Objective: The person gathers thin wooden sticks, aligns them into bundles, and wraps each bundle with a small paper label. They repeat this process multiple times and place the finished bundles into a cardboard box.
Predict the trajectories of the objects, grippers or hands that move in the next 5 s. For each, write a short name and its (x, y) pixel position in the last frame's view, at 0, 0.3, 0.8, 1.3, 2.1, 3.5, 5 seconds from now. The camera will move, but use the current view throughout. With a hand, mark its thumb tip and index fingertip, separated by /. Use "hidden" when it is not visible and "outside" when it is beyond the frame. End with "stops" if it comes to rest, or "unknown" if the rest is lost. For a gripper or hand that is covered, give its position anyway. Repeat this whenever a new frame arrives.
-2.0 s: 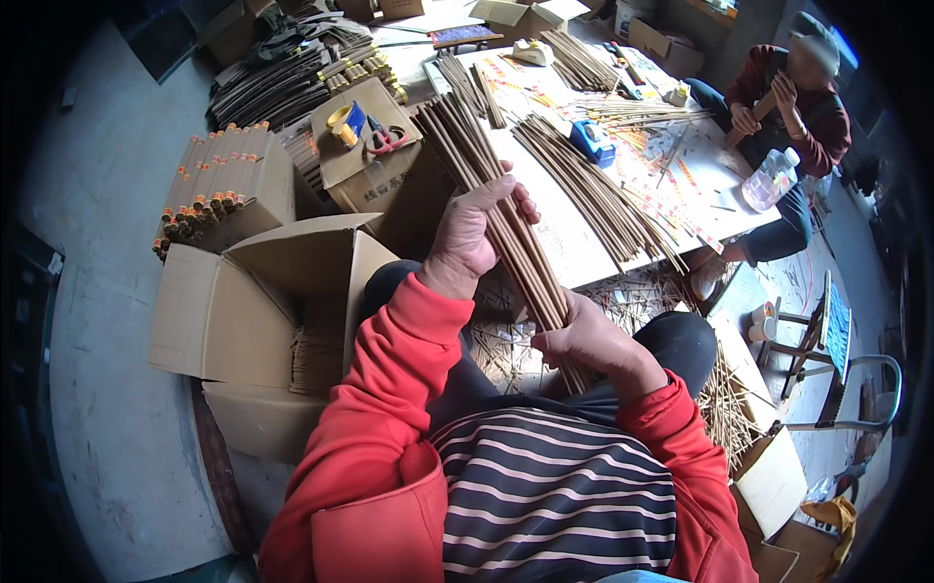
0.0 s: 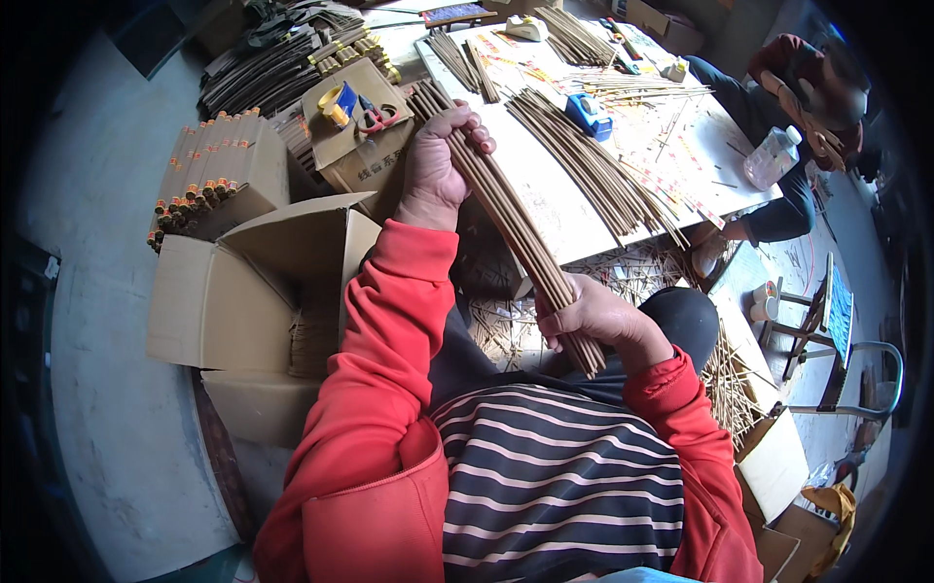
bundle of thin wooden sticks: (511, 222) (507, 227) (508, 225) (522, 214) (521, 221) (520, 193) (507, 201)
left hand: (465, 111)/(466, 116) (455, 106)/(458, 107) (448, 99)/(449, 103) (506, 131)/(501, 122) (507, 145)/(506, 137) (522, 145)/(519, 140) (500, 138)/(498, 139)
right hand: (540, 314)/(545, 302) (539, 329)/(540, 306) (540, 326)/(536, 306) (532, 315)/(537, 304) (538, 319)/(531, 298) (526, 272)/(535, 265) (528, 245)/(516, 265)

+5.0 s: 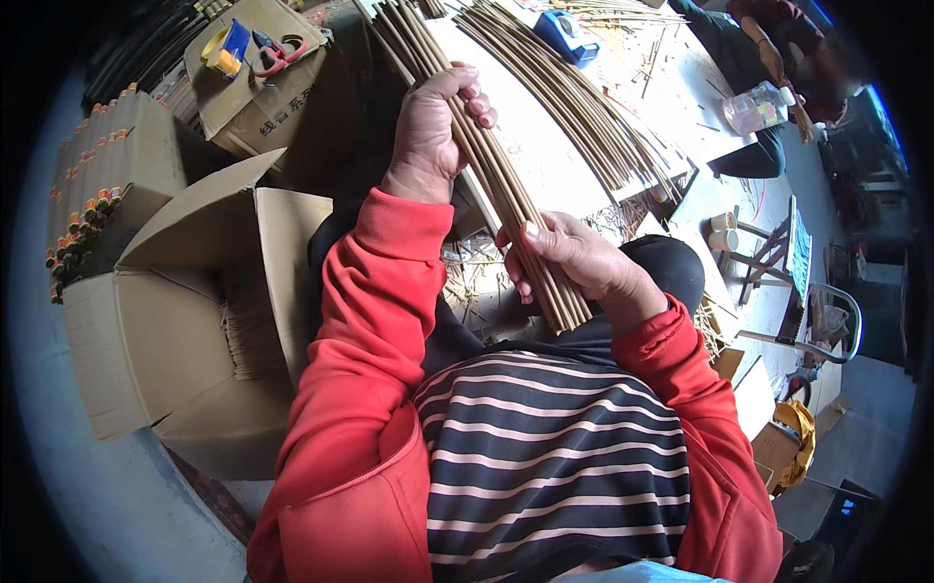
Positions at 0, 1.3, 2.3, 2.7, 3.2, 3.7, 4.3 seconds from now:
bundle of thin wooden sticks: (486, 160) (473, 151) (456, 136) (485, 152) (477, 139) (484, 166) (470, 148)
left hand: (470, 68)/(465, 70) (436, 63)/(430, 77) (394, 53)/(395, 74) (430, 63)/(423, 77) (457, 64)/(453, 72) (447, 59)/(457, 67) (456, 64)/(451, 78)
right hand: (525, 228)/(503, 247) (553, 230)/(554, 214) (736, 285)/(743, 282) (765, 362)/(775, 354) (505, 245)/(519, 214) (515, 275)/(517, 263) (506, 265)/(517, 249)

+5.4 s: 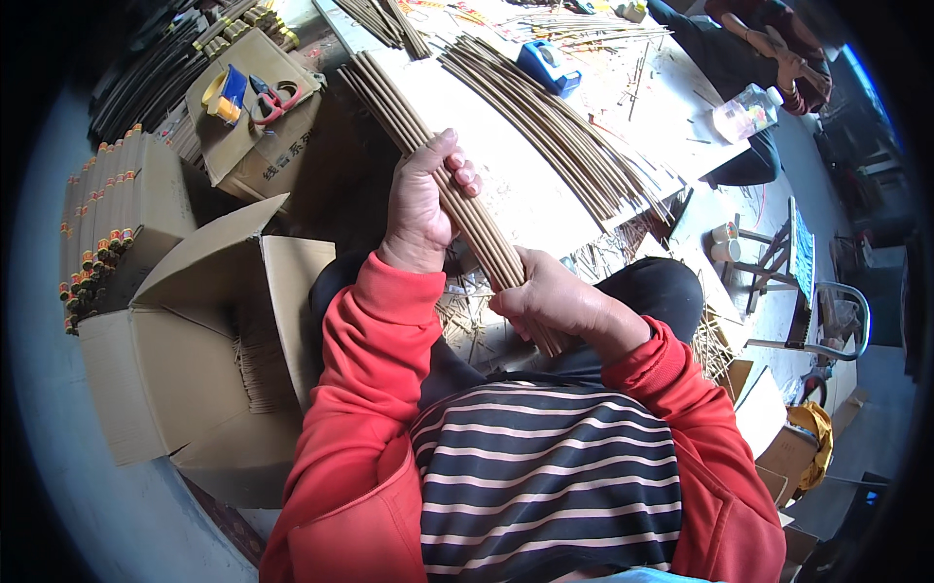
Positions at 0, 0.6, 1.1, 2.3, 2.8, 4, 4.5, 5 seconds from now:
bundle of thin wooden sticks: (461, 198) (427, 194) (425, 191) (431, 201) (437, 179) (421, 173) (450, 197) (445, 206)
left hand: (447, 132)/(445, 150) (381, 124)/(398, 144) (395, 126)/(400, 147) (404, 138)/(409, 132) (437, 138)/(432, 126) (411, 127)/(402, 130) (433, 126)/(436, 130) (404, 115)/(402, 130)
right hand: (494, 306)/(496, 288) (567, 179)/(578, 176) (574, 176)/(583, 173) (503, 260)/(501, 232) (486, 277)/(497, 258) (487, 246)/(507, 194) (468, 292)/(476, 279) (482, 307)/(485, 289)

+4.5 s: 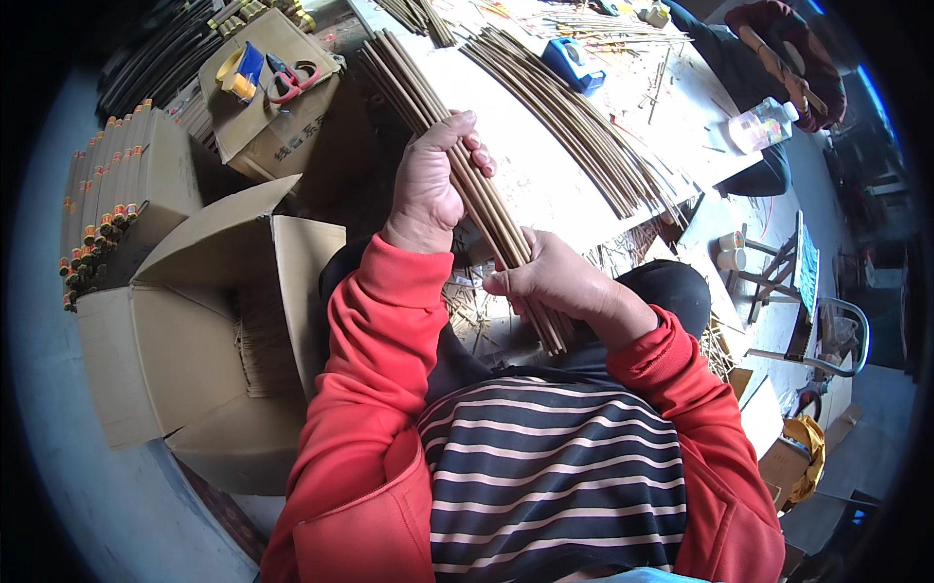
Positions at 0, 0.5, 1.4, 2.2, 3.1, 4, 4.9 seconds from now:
bundle of thin wooden sticks: (476, 185) (471, 194) (455, 211) (475, 178) (476, 192) (479, 189) (454, 177)
left hand: (463, 113)/(466, 117) (434, 99)/(431, 114) (353, 85)/(355, 98) (454, 111)/(444, 111) (470, 119)/(459, 120) (469, 122)/(463, 127) (426, 111)/(445, 138)
right hand: (488, 283)/(495, 270) (500, 298)/(503, 281) (524, 334)/(525, 317) (521, 283)/(534, 268) (500, 293)/(507, 280) (499, 284)/(505, 272) (586, 165)/(595, 168)

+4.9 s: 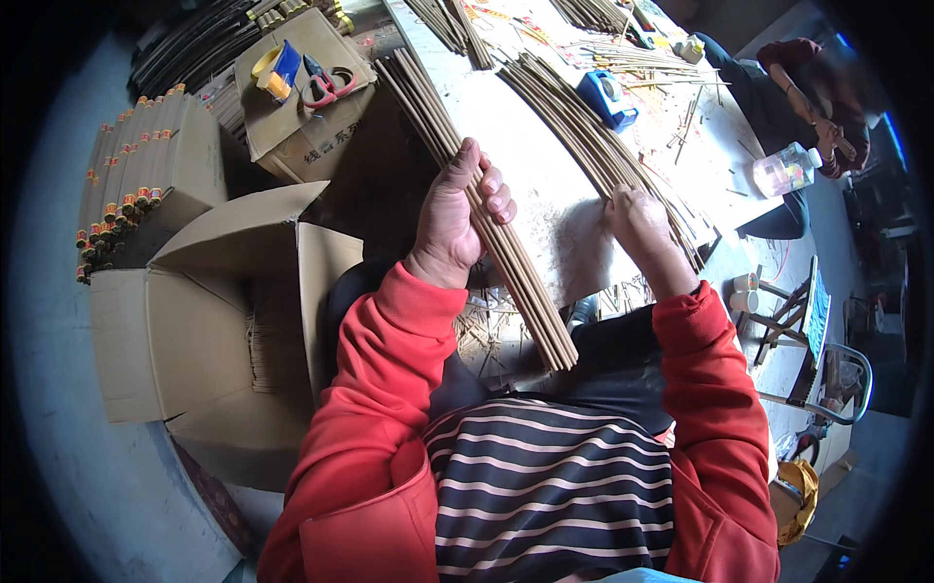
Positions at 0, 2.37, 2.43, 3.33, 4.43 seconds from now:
bundle of thin wooden sticks: (483, 208) (486, 211) (488, 214) (587, 133) (536, 279)
left hand: (462, 140)/(477, 168) (490, 147)/(490, 164) (480, 146)/(480, 163) (651, 175)/(645, 169) (570, 206)/(552, 220)
right hand: (610, 202)/(619, 205) (514, 323)/(522, 306) (516, 318)/(527, 301) (534, 209)/(548, 166) (532, 372)/(536, 355)

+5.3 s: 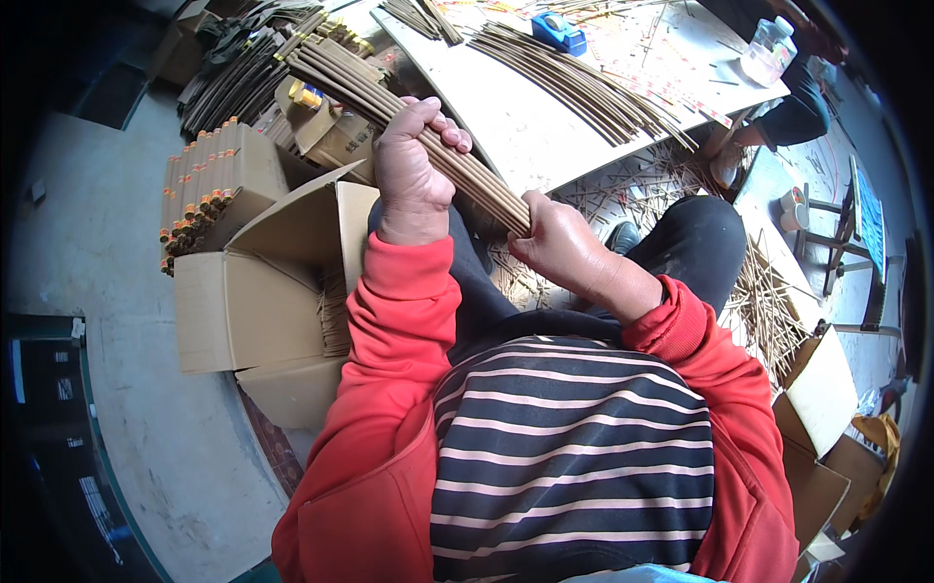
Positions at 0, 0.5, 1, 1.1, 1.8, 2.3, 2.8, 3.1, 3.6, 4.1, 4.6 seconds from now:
bundle of thin wooden sticks: (445, 157) (441, 154) (445, 143) (446, 150) (463, 167) (469, 164) (464, 158) (464, 127) (445, 44) (456, 36) (457, 40)
left hand: (430, 101)/(422, 105) (416, 98)/(410, 113) (401, 72)/(399, 83) (377, 62)/(378, 77) (356, 55)/(365, 42) (373, 51)/(371, 46) (362, 34)/(361, 15) (368, 7)/(341, 8) outside outside outside
right hand: (516, 241)/(523, 220) (526, 228)/(538, 216) (525, 230)/(531, 211) (530, 224)/(537, 205) (530, 266)/(530, 253) (531, 250)/(535, 229) (525, 255)/(520, 232) (519, 207)/(529, 183) (477, 131)/(483, 116) (490, 114)/(494, 105) (488, 114)/(493, 102)

